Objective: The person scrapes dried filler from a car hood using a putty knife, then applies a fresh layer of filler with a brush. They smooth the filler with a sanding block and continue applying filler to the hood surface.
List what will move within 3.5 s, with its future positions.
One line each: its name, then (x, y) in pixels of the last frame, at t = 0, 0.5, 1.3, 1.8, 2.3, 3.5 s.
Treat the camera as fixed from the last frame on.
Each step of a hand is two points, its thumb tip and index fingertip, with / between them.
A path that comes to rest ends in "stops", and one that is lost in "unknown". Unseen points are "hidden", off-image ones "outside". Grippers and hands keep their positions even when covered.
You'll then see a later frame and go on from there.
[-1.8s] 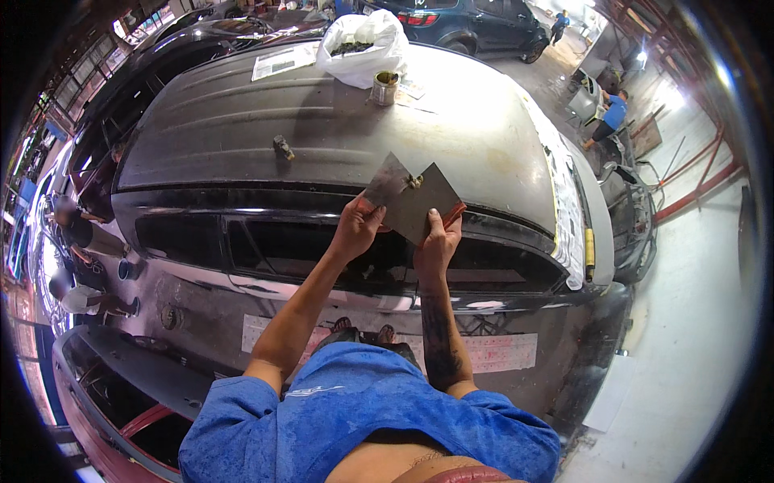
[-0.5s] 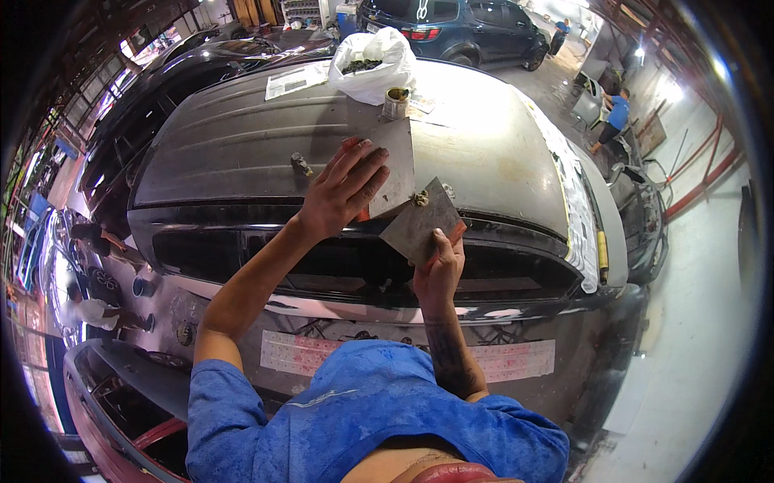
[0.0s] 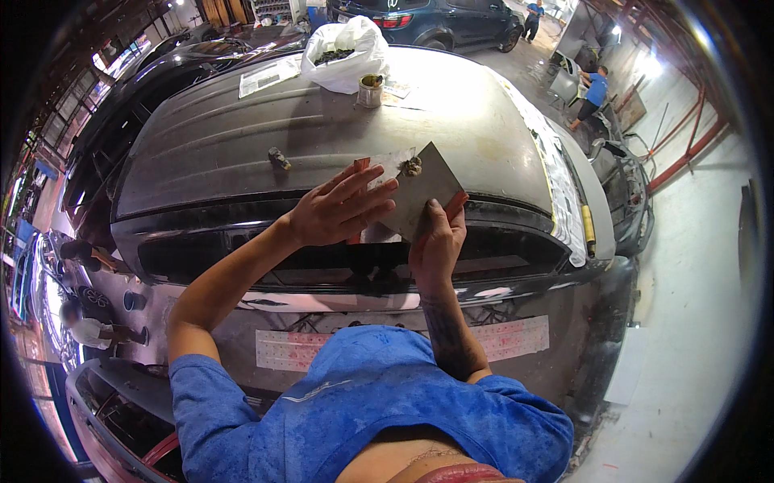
metal scraper with orange grip: (382, 193) (365, 193) (356, 166) (364, 196) (361, 242) (320, 182)
metal scraper with orange grip: (424, 191) (438, 199) (434, 217) (421, 220) (407, 220) (370, 2)
left hand: (370, 215)/(394, 204) (349, 198)/(352, 186) (339, 165)/(332, 167) (358, 193)/(354, 185) (369, 235)/(369, 227) (313, 191)/(308, 194)
right hand: (435, 202)/(443, 182) (452, 207)/(457, 184) (450, 225)/(460, 200) (436, 229)/(444, 210) (420, 225)/(429, 204) (371, 11)/(378, 3)

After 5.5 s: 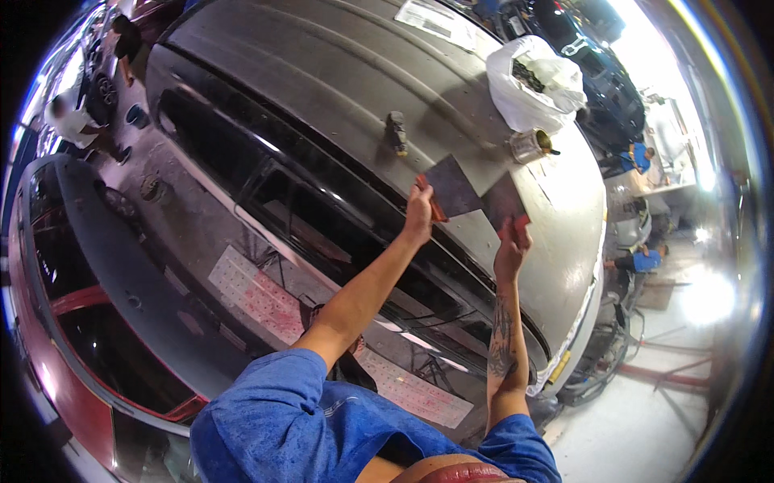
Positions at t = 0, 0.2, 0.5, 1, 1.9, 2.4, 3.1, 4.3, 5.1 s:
metal scraper with orange grip: (447, 188) (447, 197) (461, 194) (450, 164) (449, 167) (443, 170) stops
metal scraper with orange grip: (504, 203) (497, 218) (481, 211) (474, 178) (470, 173) (458, 177) stops
yellow-handled paintbrush: (549, 150) (549, 150) (549, 150) (549, 150) (549, 150) (549, 150) (542, 140) (540, 277) (523, 286)
left hand: (429, 186)/(435, 184) (438, 195)/(437, 196) (445, 202)/(435, 202) (317, 356)/(319, 352) (324, 298)/(319, 280) (454, 218)/(450, 193) unknown
right hand: (509, 221)/(510, 214) (491, 229)/(499, 218) (474, 220)/(475, 215) (464, 176)/(472, 182) (468, 171)/(478, 173) (519, 170)/(518, 179) (537, 130)/(539, 140) (554, 294)/(550, 288) (541, 290)/(538, 289)

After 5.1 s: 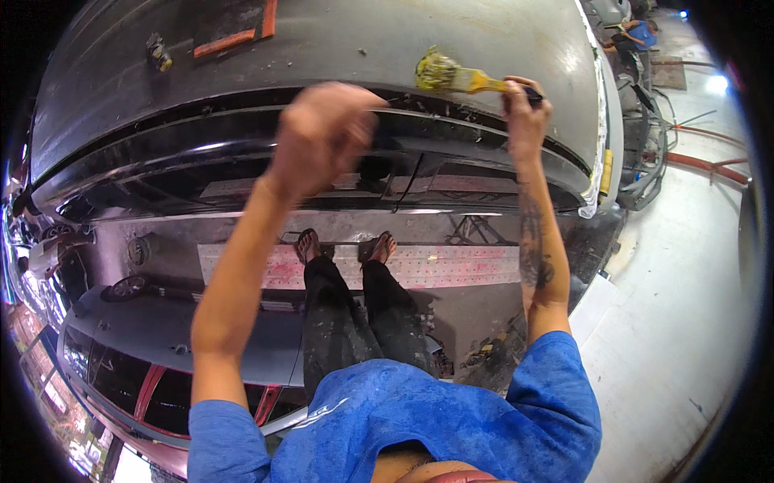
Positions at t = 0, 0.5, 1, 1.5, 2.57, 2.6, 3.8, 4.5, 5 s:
yellow-handled paintbrush: (469, 80) (466, 70) (462, 71) (476, 65) (478, 43) (475, 49) (482, 39) (463, 55) (484, 40)
left hand: (364, 118)/(377, 99) (451, 329)/(485, 315) (422, 281)/(455, 254) (404, 60)/(393, 32) (380, 100)/(371, 72) stops
right hand: (513, 75)/(507, 75) (510, 73)/(504, 70) (505, 66)/(499, 65) (508, 69)/(504, 67) (497, 75)/(495, 74) (495, 82)/(494, 81) (499, 68)/(497, 66) (486, 80)/(483, 77) (501, 61)/(498, 59)

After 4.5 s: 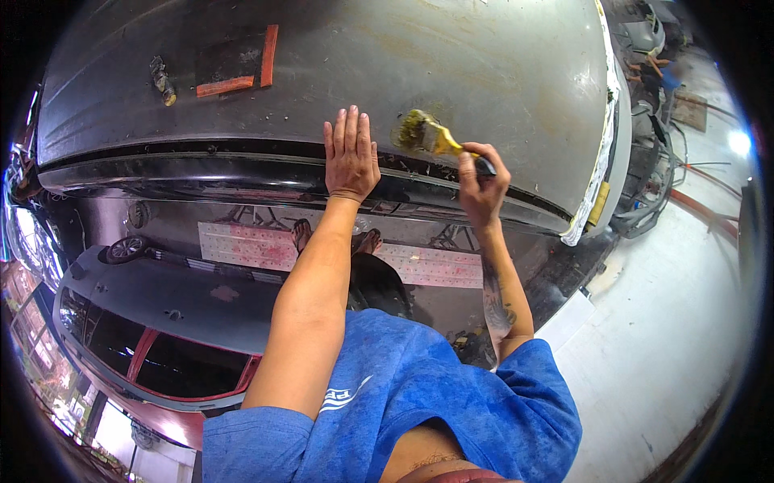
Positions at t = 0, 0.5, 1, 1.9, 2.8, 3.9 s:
yellow-handled paintbrush: (445, 141) (471, 123) (459, 137) (478, 136) (455, 136) (483, 136)
right hand: (469, 152)/(468, 146) (489, 134)/(487, 129) (482, 157)/(481, 150) (500, 155)/(500, 147) (488, 144)/(486, 138) (523, 158)/(516, 149)

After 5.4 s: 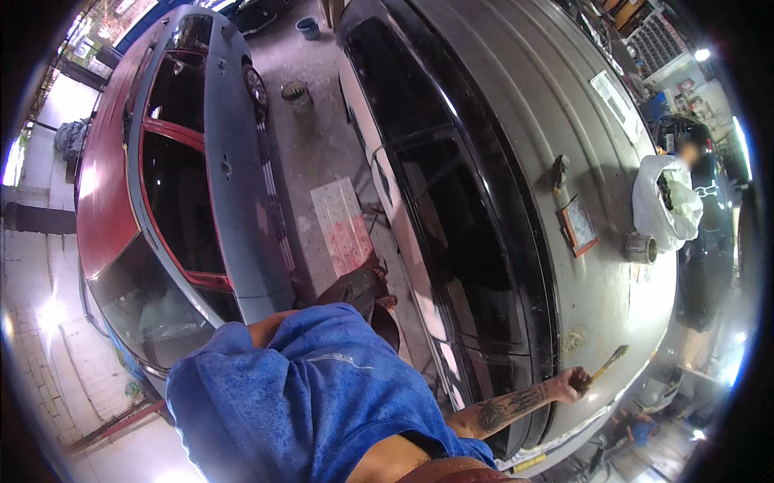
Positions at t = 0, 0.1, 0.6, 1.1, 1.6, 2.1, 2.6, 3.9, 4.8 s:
yellow-handled paintbrush: (603, 367) (604, 352) (622, 271) (566, 64) outside outside outside outside outside
left hand: (299, 301)/(297, 313) (305, 281)/(302, 289) (404, 88)/(395, 86) (432, 23)/(415, 23) (437, 29)/(413, 27) (440, 36)/(414, 32) (439, 37)/(414, 32) (436, 42)/(410, 36) unknown
right hand: (588, 388)/(589, 381) (589, 375)/(589, 369) (615, 299)/(614, 292) (584, 85)/(576, 81) outside outside outside outside outside

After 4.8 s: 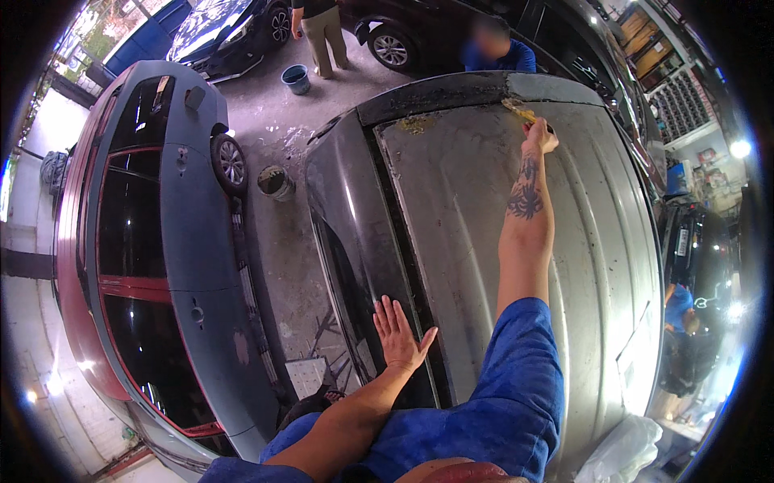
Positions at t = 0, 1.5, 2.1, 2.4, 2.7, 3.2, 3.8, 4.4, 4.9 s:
yellow-handled paintbrush: (524, 115) (483, 116) (413, 122) (423, 131) (395, 121) (409, 146) (407, 149) (427, 130) (428, 124)
right hand: (541, 116)/(536, 120) (508, 115)/(503, 122) (436, 119)/(431, 124) (445, 125)/(441, 128) (404, 134)/(402, 117) (417, 165)/(406, 150) (422, 172)/(409, 159) (451, 115)/(449, 119) (446, 102)/(444, 110)

